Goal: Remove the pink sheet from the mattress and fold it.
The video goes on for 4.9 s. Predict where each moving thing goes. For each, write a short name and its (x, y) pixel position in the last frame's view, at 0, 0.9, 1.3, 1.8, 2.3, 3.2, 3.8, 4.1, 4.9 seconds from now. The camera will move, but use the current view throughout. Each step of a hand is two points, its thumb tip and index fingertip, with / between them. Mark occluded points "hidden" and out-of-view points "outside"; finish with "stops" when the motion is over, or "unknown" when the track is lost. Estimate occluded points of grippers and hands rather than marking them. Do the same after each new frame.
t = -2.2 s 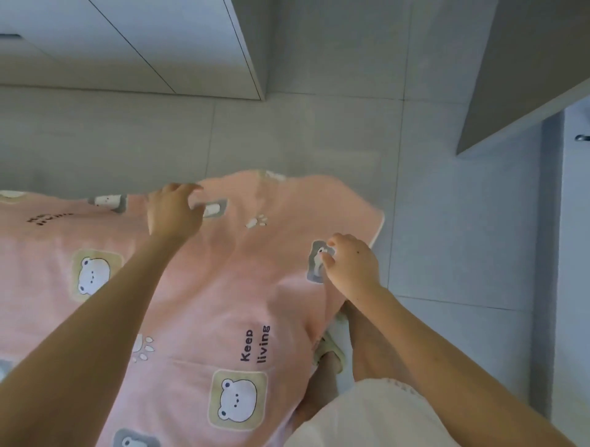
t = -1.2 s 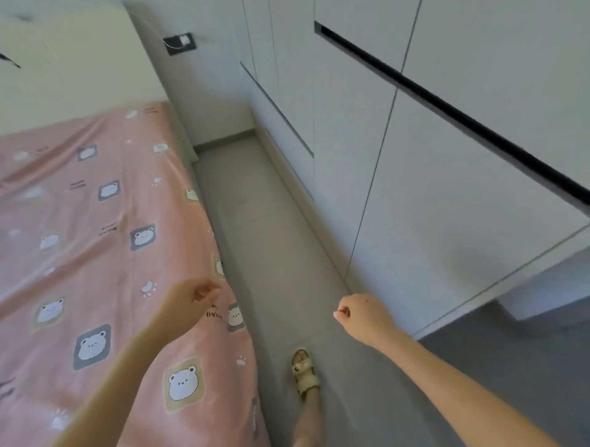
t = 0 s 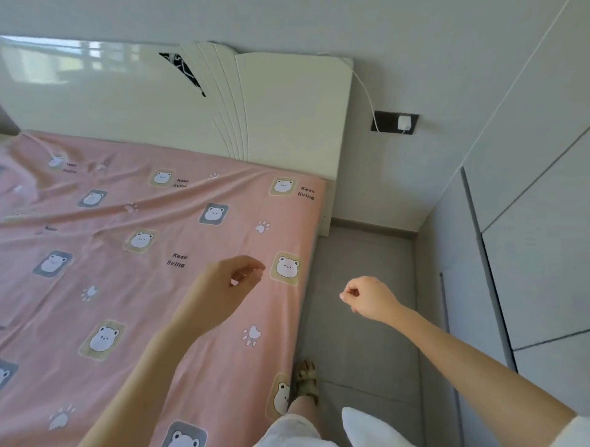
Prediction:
pink bear-print bed sheet: (120, 267) (120, 267) (259, 180) (271, 165) (280, 161) (279, 175) (272, 187) (261, 179) (186, 231)
left hand: (263, 270)/(267, 273) (305, 152)/(309, 151) (305, 168)/(304, 172) (299, 167)/(295, 173) (307, 151)/(300, 161) (316, 180)/(308, 177) (315, 200)/(313, 197) (327, 200)/(325, 204) (256, 246)/(251, 248)
right hand: (342, 293)/(348, 304) (330, 179)/(334, 191) (322, 186)/(327, 187) (320, 185)/(328, 184) (339, 176)/(345, 179) (371, 159)/(372, 161) (355, 177)/(360, 175) (340, 160)/(346, 163) (285, 219)/(275, 217)

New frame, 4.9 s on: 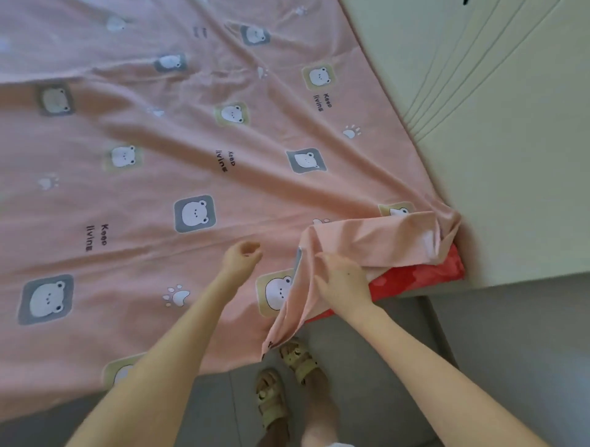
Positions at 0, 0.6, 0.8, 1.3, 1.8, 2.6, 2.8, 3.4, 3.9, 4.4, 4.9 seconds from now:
pink bear-print bed sheet: (194, 157) (140, 220) (147, 229) (152, 244) (86, 149) outside outside outside outside outside outside
left hand: (260, 253)/(259, 245) (221, 393)/(228, 393) (259, 359)/(265, 361) (241, 332)/(256, 331) (73, 302)/(78, 300) outside outside outside outside outside outside
right hand: (318, 272)/(316, 253) (317, 306)/(302, 310) (314, 324)/(303, 323) (268, 320)/(270, 318) (254, 145)/(259, 146) outside outside outside outside outside outside

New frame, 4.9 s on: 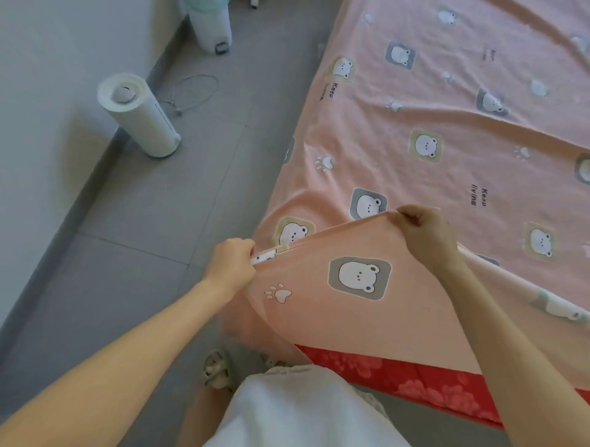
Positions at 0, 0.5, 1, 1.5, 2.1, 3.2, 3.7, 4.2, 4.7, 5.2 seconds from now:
pink bear-print bed sheet: (442, 184) (403, 146) (433, 61) outside outside outside outside outside outside (448, 186)
left hand: (240, 262)/(247, 261) (172, 175)/(149, 162) (221, 25)/(209, 32) outside outside outside outside outside outside outside
right hand: (393, 212)/(397, 225) (426, 203)/(424, 221) (483, 118)/(483, 122) outside outside outside outside outside outside outside

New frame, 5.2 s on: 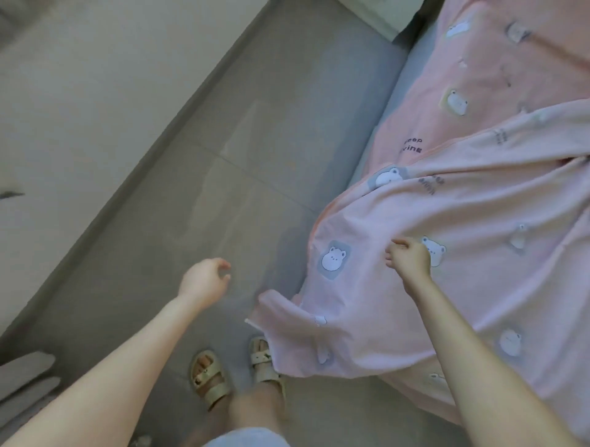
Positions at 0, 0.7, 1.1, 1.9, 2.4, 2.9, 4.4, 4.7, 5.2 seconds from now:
pink bear-print bed sheet: (479, 240) (479, 240) (479, 240) (495, 116) (544, 62) (576, 57) outside outside outside
left hand: (227, 272)/(227, 262) (399, 83)/(396, 91) (418, 63)/(424, 60) (410, 70)/(412, 68) (507, 58)/(494, 70) outside outside outside outside
right hand: (390, 249)/(387, 243) (481, 156)/(474, 155) (466, 124)/(476, 135) (452, 147)/(467, 155) (488, 65)/(501, 51) (517, 45)/(511, 45) outside outside outside

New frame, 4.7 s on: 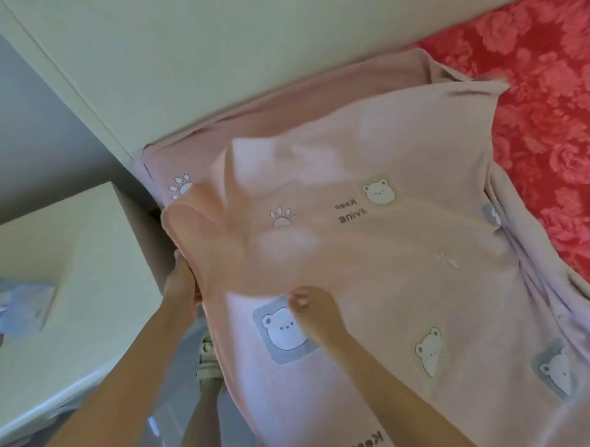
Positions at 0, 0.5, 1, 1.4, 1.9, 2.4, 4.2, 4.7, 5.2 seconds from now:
pink bear-print bed sheet: (378, 258) (366, 246) (357, 248) (348, 243) (331, 239) (335, 240) (351, 245) (347, 240) (356, 239)
left hand: (186, 255)/(204, 264) (192, 210)/(195, 189) (167, 187)/(164, 191) (110, 186)/(111, 203) (98, 204)/(86, 221) (146, 184)/(141, 177) (142, 186)/(150, 190) (118, 188)/(128, 194) (168, 163)/(160, 171)
right hand: (294, 298)/(288, 300) (307, 205)/(306, 198) (275, 144)/(269, 130) (295, 135)/(299, 132) (222, 92)/(234, 93) (223, 127)/(227, 133) (246, 131)/(261, 129) (250, 44)/(256, 57) (228, 49)/(232, 52)

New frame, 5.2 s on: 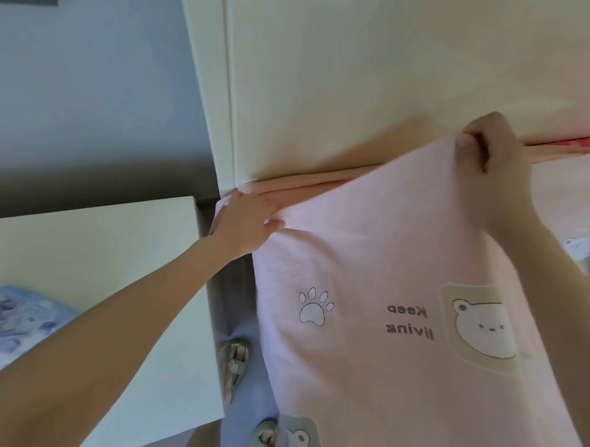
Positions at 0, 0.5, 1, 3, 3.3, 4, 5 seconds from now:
pink bear-print bed sheet: (406, 313) (383, 304) (458, 288) hidden (554, 254) (518, 290) (449, 302)
left hand: (283, 216)/(268, 221) (216, 203)/(208, 201) (408, 197)/(395, 197) unknown
right hand: (463, 142)/(459, 142) (401, 165)/(392, 166) (524, 229)/(520, 221) unknown

